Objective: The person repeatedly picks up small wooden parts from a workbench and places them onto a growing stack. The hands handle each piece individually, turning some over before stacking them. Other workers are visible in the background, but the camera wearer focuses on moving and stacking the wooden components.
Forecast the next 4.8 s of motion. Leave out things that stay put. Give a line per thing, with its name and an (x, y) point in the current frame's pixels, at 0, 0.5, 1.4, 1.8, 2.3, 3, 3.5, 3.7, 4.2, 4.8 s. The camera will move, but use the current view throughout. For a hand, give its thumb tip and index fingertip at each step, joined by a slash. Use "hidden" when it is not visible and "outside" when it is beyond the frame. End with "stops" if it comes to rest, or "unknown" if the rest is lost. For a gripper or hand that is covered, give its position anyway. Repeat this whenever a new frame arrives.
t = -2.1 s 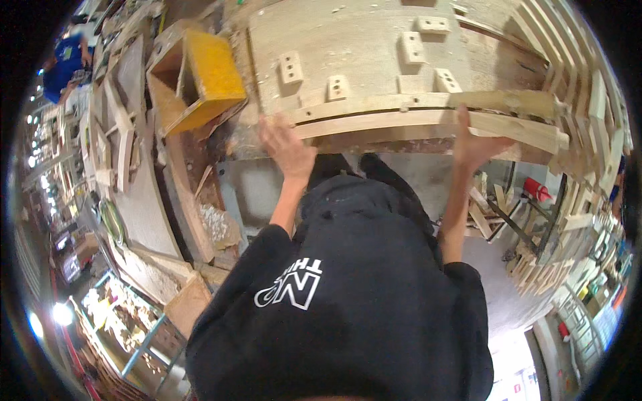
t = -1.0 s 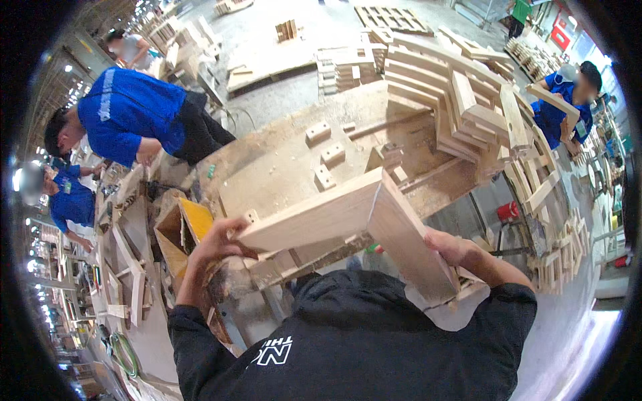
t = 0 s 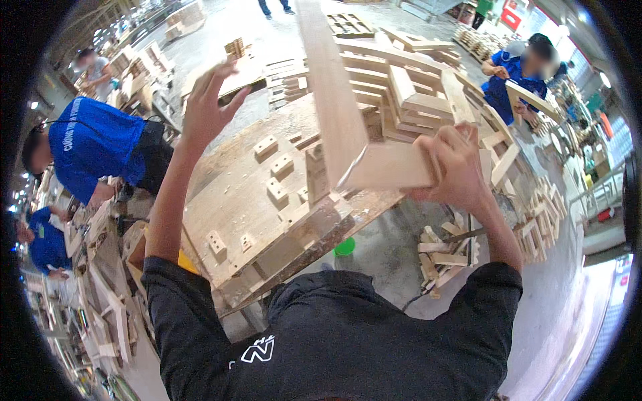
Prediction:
L-shaped wooden piece: (343, 140) (408, 79) hidden hidden hidden hidden (397, 82) stops
L-shaped wooden piece: hidden hidden (98, 335) (98, 335) (102, 353) (70, 299) (250, 263) (299, 255) (293, 228) (294, 223)
left hand: (246, 90)/(235, 66) (208, 185)/(212, 177) (210, 298)/(208, 301) (201, 372)/(198, 373) (199, 377)/(194, 380) (96, 348)/(84, 360) (257, 293)/(231, 273) (288, 277)/(276, 265) (274, 260)/(259, 237) (281, 259)/(271, 239)
right hand: (411, 192)/(420, 142) (446, 111)/(451, 90) (240, 241)/(225, 231) (120, 345)/(110, 341) (106, 360)/(95, 352) unknown

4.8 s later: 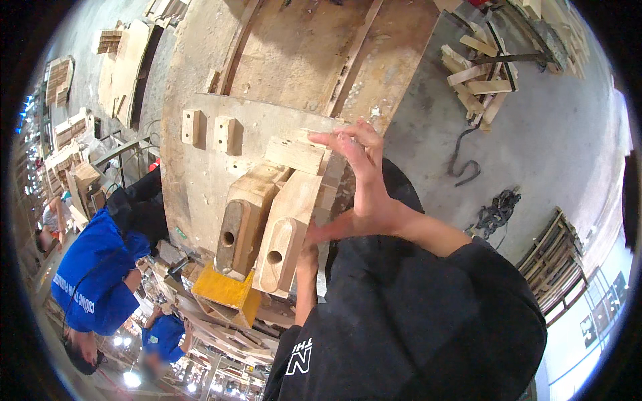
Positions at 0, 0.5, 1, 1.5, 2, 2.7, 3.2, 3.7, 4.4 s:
L-shaped wooden piece: (296, 211) (328, 209) (304, 207) (320, 218) (294, 292) (264, 138) hidden hidden hidden
left hand: (312, 222)/(287, 212) (318, 221)/(288, 210) (293, 264)/(271, 282) (287, 299)/(290, 282) (212, 316)/(206, 305) (132, 222)/(131, 205) (249, 244)/(239, 242) (273, 265)/(264, 261) (292, 349)/(301, 349)
right hand: (305, 229)/(317, 144) (287, 225)/(286, 174) (325, 149)/(332, 107) (406, 166)/(383, 185) (377, 381)/(307, 324) (521, 145)/(574, 71) unknown

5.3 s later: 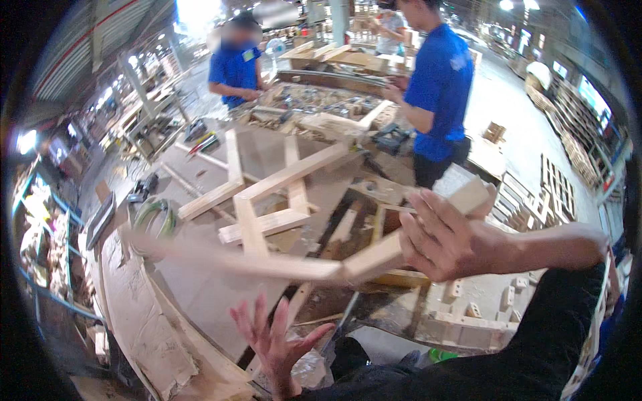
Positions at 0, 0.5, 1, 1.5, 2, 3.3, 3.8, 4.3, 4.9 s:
L-shaped wooden piece: (321, 270) (508, 357) (511, 338) (525, 333) (521, 335) (502, 332) (506, 332) (506, 343) (510, 338)
left hand: (320, 321)/(279, 302) (449, 367)/(459, 355) (479, 341)/(487, 326) (486, 334)/(496, 318) (490, 331)/(500, 314) (473, 345)/(481, 327) (468, 340)/(474, 323) (466, 341)/(482, 317) (417, 338)/(410, 318)
right hand: (425, 245)/(415, 228) (540, 354)/(539, 343) (544, 342)/(539, 339) (554, 345)/(572, 329) (545, 330)/(561, 325) (516, 340)/(538, 337) (541, 334)/(557, 327) (519, 331)/(541, 332) (534, 348)/(535, 344)

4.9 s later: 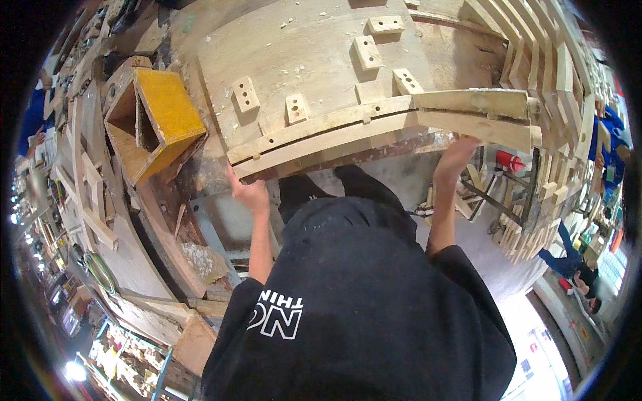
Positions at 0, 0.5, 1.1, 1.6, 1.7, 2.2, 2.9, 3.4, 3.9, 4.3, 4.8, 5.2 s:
L-shaped wooden piece: (401, 122) (400, 135) (506, 185) (485, 120) (516, 97) hidden (568, 63) (570, 56) hidden hidden hidden hidden
L-shaped wooden piece: (77, 190) (77, 190) (77, 190) (77, 190) (77, 190) (77, 190) (77, 190) (77, 190) (77, 190) (77, 190) hidden outside
left hand: (260, 172)/(230, 160) (306, 173)/(300, 142) (271, 89)/(270, 41) unknown
right hand: (465, 135)/(467, 121) (459, 174)/(426, 168) (532, 266)/(517, 209) (534, 220)/(571, 210) (545, 205)/(579, 192) (608, 181)/(603, 163) (584, 102)/(575, 103) (578, 106)/(585, 108) (168, 181)/(110, 142) (101, 225)/(102, 245) unknown

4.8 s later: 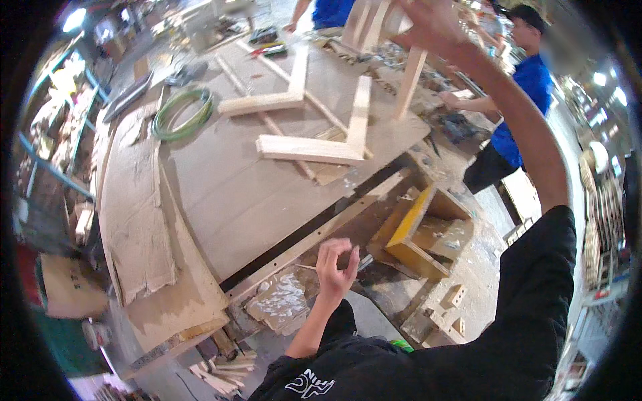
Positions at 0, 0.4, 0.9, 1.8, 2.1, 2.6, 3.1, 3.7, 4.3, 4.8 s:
L-shaped wooden piece: (406, 45) (541, 280) (467, 363) (452, 346) (446, 347) (453, 349) (456, 356) (465, 367) outside (520, 391)
left hand: (355, 248)/(349, 248) (470, 283)/(489, 252) (424, 337)/(433, 326) (425, 335)/(458, 329) (427, 333)/(455, 324) (423, 334)/(452, 323) (427, 329)/(447, 307) (408, 323)/(397, 305) (488, 279)/(487, 261) (596, 287)/(592, 282)
right hand: (387, 34)/outside (614, 223)/(627, 226) (499, 381)/(508, 388) (491, 367)/(507, 379) (490, 366)/(508, 373) (498, 368)/(514, 377) (480, 360)/(486, 366) (493, 397)/(477, 383) outside outside

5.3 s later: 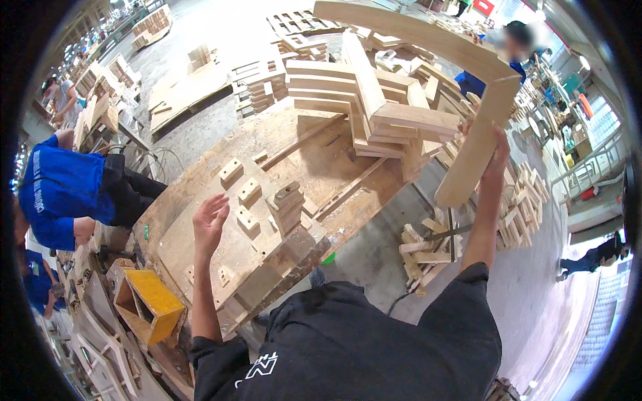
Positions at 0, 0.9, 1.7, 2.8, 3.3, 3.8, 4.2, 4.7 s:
L-shaped wooden piece: (481, 65) (390, 66) hidden hidden hidden hidden hidden hidden
L-shaped wooden piece: hidden hidden (116, 363) (73, 286) (295, 331) (279, 274) (281, 244) (272, 239)
left hand: (226, 206)/(223, 194) (205, 258)/(202, 253) (194, 327)/(197, 329) (94, 330)/(70, 331) (224, 343)/(216, 320) (251, 312)/(242, 302) (251, 294)/(233, 272) (252, 290)/(237, 268)
right hand: (499, 125)/(476, 111) (408, 96)/(427, 90) (158, 261)/(136, 241) unknown

